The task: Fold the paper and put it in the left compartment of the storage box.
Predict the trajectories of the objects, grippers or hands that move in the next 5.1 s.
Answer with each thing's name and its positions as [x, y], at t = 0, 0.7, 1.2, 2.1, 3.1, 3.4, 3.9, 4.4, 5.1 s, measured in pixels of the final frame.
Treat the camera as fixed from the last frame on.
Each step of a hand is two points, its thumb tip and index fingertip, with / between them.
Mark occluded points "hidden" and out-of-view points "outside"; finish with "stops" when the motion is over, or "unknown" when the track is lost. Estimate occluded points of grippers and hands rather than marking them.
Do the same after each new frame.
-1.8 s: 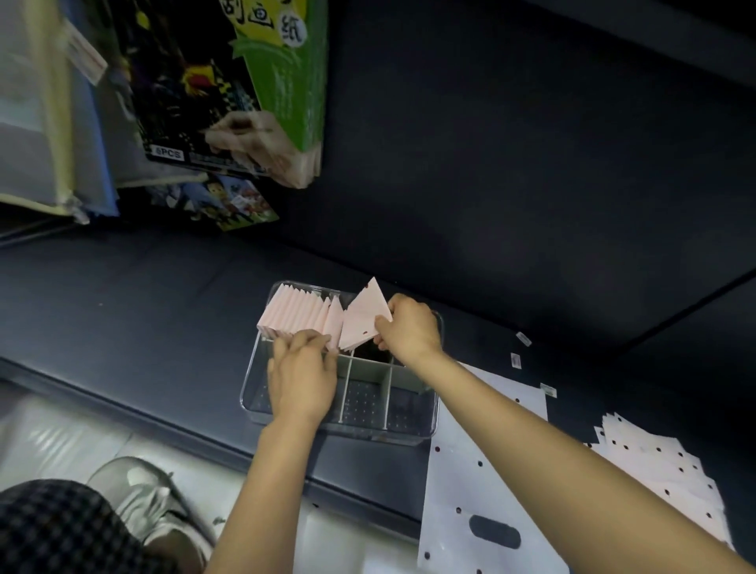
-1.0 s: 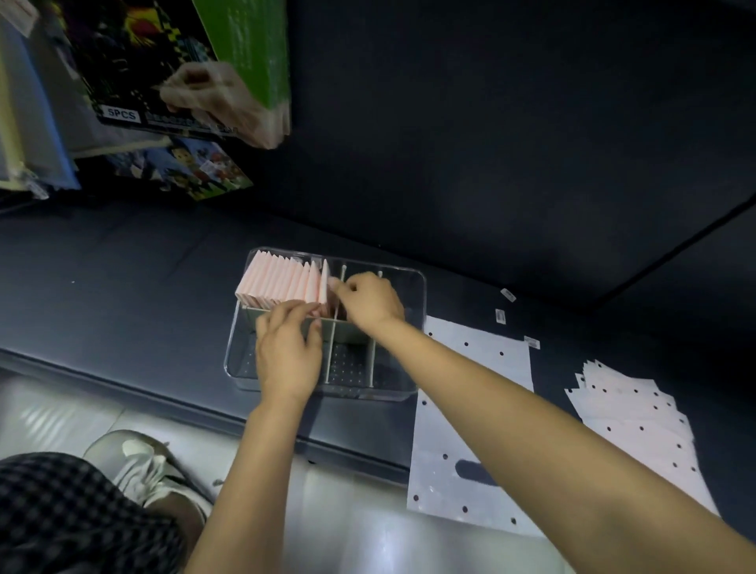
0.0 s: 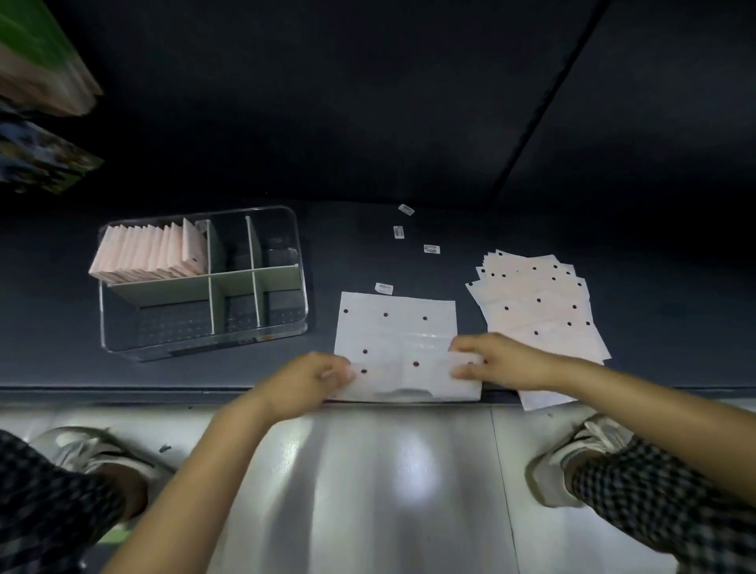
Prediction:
pink dotted plastic bag: [398, 350] [397, 337] [397, 339] [397, 339] [401, 339] [404, 341] [398, 355] [386, 396] [378, 365]
left hand: [355, 368]/[351, 384] [385, 402]/[376, 354] [380, 414]/[378, 364] [366, 393]/[366, 365] [398, 398]/[385, 347] [396, 401]/[384, 348] [381, 386]/[377, 354] [371, 395]/[367, 415] [360, 353]/[363, 359]
right hand: [448, 371]/[455, 370] [442, 310]/[448, 296] [411, 423]/[420, 372] [430, 375]/[431, 378] [397, 348]/[393, 319] [418, 373]/[430, 332] [400, 339]/[402, 319] [393, 379]/[411, 392] [390, 353]/[379, 351]

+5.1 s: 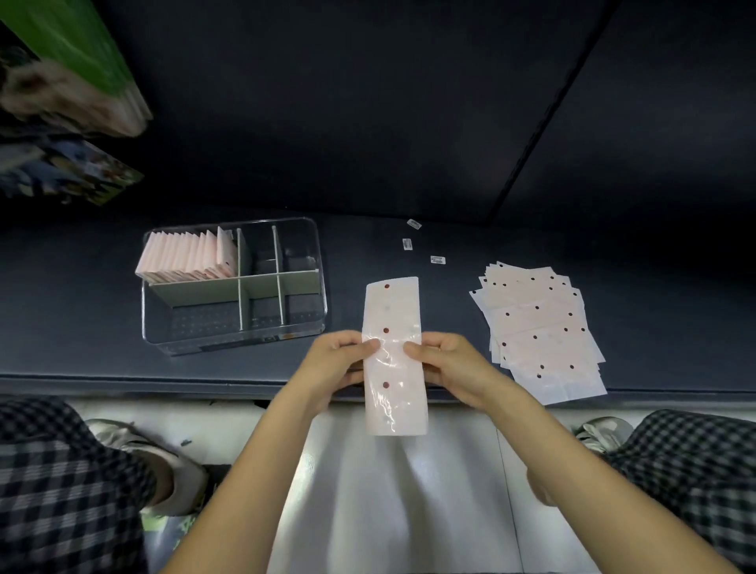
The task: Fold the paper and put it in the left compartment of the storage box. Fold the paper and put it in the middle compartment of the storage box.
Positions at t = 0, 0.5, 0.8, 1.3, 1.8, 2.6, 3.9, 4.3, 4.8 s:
pink dotted plastic bag: [393, 355] [386, 356] [380, 348] [344, 326] [280, 228] [235, 235] [275, 251] stops
pink dotted plastic bag: hidden hidden hidden hidden hidden hidden [532, 346] [516, 331] [443, 344]
left hand: [377, 344]/[380, 349] [351, 322]/[365, 316] [353, 295]/[364, 319] [339, 287]/[340, 292] [220, 251]/[223, 246] [223, 274]/[224, 266] [367, 331]/[344, 292] [376, 325]/[369, 293] [435, 380]/[438, 361]
right hand: [404, 345]/[393, 344] [409, 322]/[400, 322] [402, 312]/[397, 317] [345, 312]/[345, 320] [276, 224]/[276, 224] [221, 232]/[240, 234] [513, 369]/[524, 343] [506, 336]/[502, 330] [429, 361]/[426, 369]

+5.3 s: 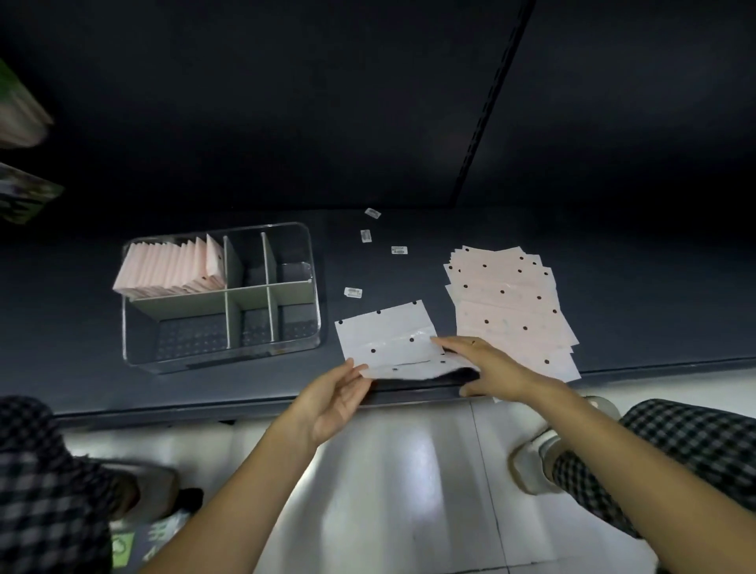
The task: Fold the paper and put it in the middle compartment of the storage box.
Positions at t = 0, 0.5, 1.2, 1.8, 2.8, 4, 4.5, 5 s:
pink dotted plastic bag: [399, 349] [389, 339] [386, 342] [387, 341] [383, 362] stops
left hand: [356, 361]/[367, 366] [356, 360]/[355, 340] [388, 409]/[371, 359] [385, 410]/[375, 360] [357, 382]/[363, 375] [388, 401]/[365, 347] [383, 407]/[365, 349] [377, 408]/[374, 372]
right hand: [460, 389]/[434, 343] [420, 326]/[438, 339] [428, 325]/[437, 343] [418, 395]/[426, 370] [411, 380]/[416, 382] [421, 342]/[432, 331] [397, 380]/[410, 337] [421, 358]/[424, 360]

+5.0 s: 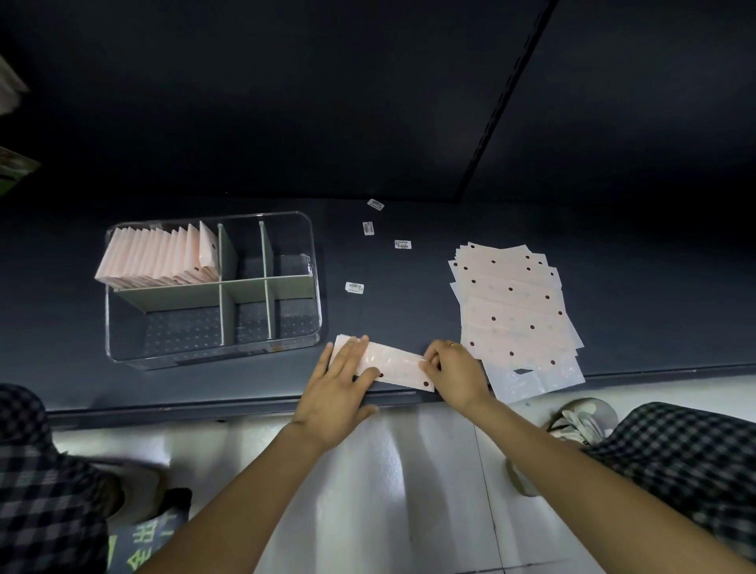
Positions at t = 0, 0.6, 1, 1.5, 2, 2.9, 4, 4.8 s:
pink dotted plastic bag: [387, 363] [377, 378] [368, 359] [365, 354] [363, 357] [350, 342] [243, 311] [227, 314]
left hand: [378, 410]/[375, 372] [359, 419]/[367, 391] [353, 389]/[351, 385] [372, 392]/[368, 355] [371, 405]/[364, 347] [338, 345]/[337, 351] [241, 346]/[213, 331] [233, 338]/[223, 320]
right hand: [425, 359]/[427, 360] [418, 406]/[395, 371] [378, 375]/[387, 384] [370, 356]/[397, 378] [376, 371]/[384, 359] [373, 319]/[364, 324] [252, 290]/[263, 297] [244, 313]/[248, 331]

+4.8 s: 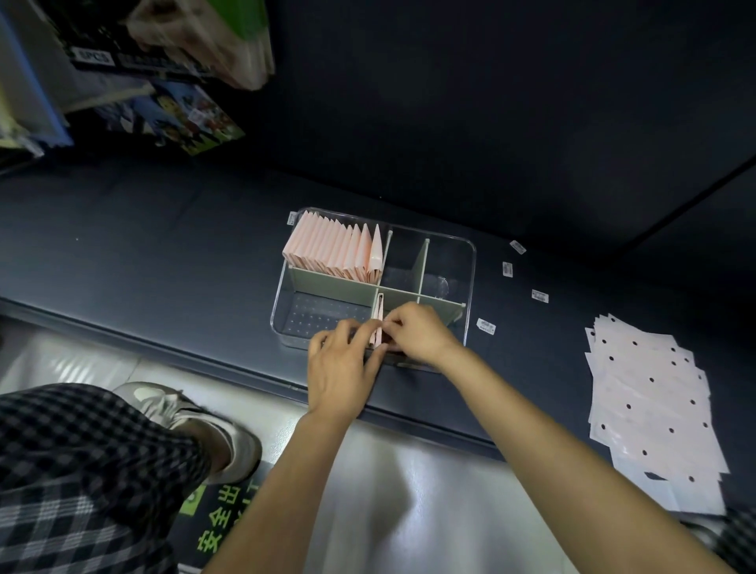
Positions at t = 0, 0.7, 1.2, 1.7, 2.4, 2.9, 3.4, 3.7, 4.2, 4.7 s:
pink dotted plastic bag: hidden hidden hidden hidden [658, 414] [586, 411] [571, 413] [559, 426] [570, 423] [559, 413]
pale dotted plastic bag with handle cutout: hidden hidden hidden hidden [630, 461] [577, 467] [655, 485] stops
left hand: [379, 343]/[375, 323] [378, 340]/[374, 325] [370, 332]/[375, 316] [394, 337]/[392, 327] [515, 448]/[518, 415] [536, 453]/[538, 420] [523, 434]/[510, 395] [515, 435]/[514, 391] [548, 430]/[521, 381] [525, 425]/[508, 383]
right hand: [393, 322]/[391, 341] [381, 242]/[380, 280] [385, 330]/[372, 332] [543, 368]/[539, 350] [634, 445]/[629, 438] [551, 435]/[547, 434] [569, 393]/[561, 397] [545, 373]/[553, 392] [557, 408]/[577, 422] [551, 377]/[555, 387]

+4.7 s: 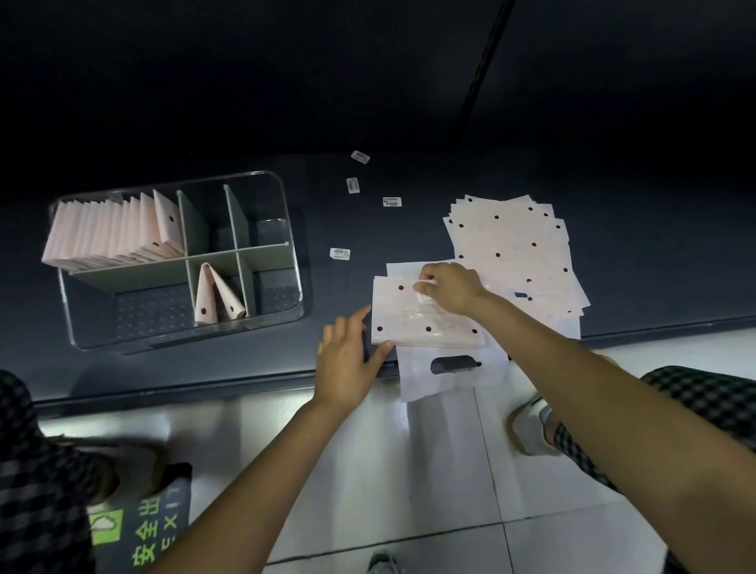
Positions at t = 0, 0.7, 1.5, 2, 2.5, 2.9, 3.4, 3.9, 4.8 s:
pink dotted plastic bag: [425, 312] [422, 313] [433, 317] [431, 314] [433, 301] [429, 300] [431, 297] [424, 299] [432, 317]
left hand: [388, 338]/[367, 303] [422, 397]/[415, 337] [417, 383]/[419, 334] [410, 345]/[402, 318] [388, 307]/[385, 307] [381, 290]/[377, 306] [453, 336]/[443, 290] [438, 344]/[422, 296] [433, 355]/[429, 308]
right hand: [416, 280]/[423, 288] [424, 285]/[429, 269] [452, 362]/[455, 350] [487, 363]/[474, 357] [463, 313]/[471, 309] [471, 280]/[481, 294] [470, 273]/[476, 287] [436, 302]/[427, 279] [439, 347]/[457, 350]

